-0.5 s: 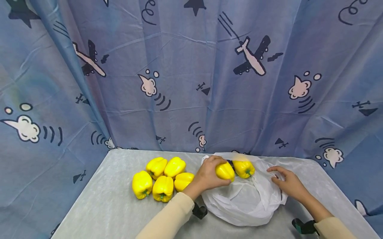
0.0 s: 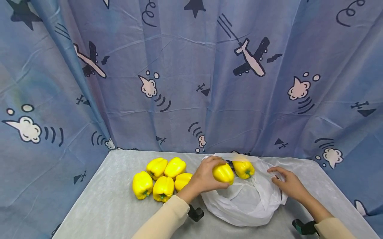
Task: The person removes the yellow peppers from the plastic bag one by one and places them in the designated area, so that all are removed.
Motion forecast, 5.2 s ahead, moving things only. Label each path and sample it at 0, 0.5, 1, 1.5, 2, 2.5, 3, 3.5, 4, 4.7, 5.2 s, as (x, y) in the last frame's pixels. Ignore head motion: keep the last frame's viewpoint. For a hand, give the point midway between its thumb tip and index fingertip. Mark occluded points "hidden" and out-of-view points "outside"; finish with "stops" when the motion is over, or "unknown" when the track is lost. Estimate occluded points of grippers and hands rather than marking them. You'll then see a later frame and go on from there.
yellow bell pepper: (223, 173) (213, 174) (196, 167) (175, 160) (153, 157) (137, 159) (133, 164) stops
left hand: (234, 173) (224, 175) (207, 166) (186, 159) (164, 156) (147, 156) (143, 160) (143, 161) (144, 161) (145, 161) (149, 157)

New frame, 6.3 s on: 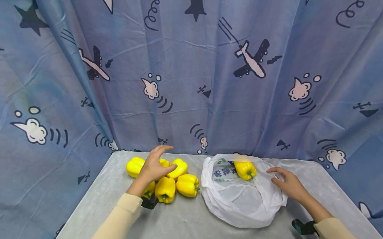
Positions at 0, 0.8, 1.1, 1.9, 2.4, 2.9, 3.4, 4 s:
left hand: (182, 156) (220, 162) (232, 166) (249, 171) (252, 169) (251, 167) (251, 168) (251, 170)

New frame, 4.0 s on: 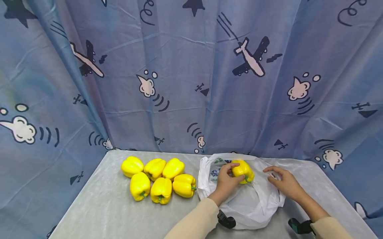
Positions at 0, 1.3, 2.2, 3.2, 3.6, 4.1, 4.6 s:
yellow bell pepper: (242, 171) (243, 184) (221, 181) (180, 163) (160, 163) (132, 168) (119, 178)
left hand: (248, 170) (248, 183) (226, 181) (185, 165) (165, 165) (137, 171) (124, 178)

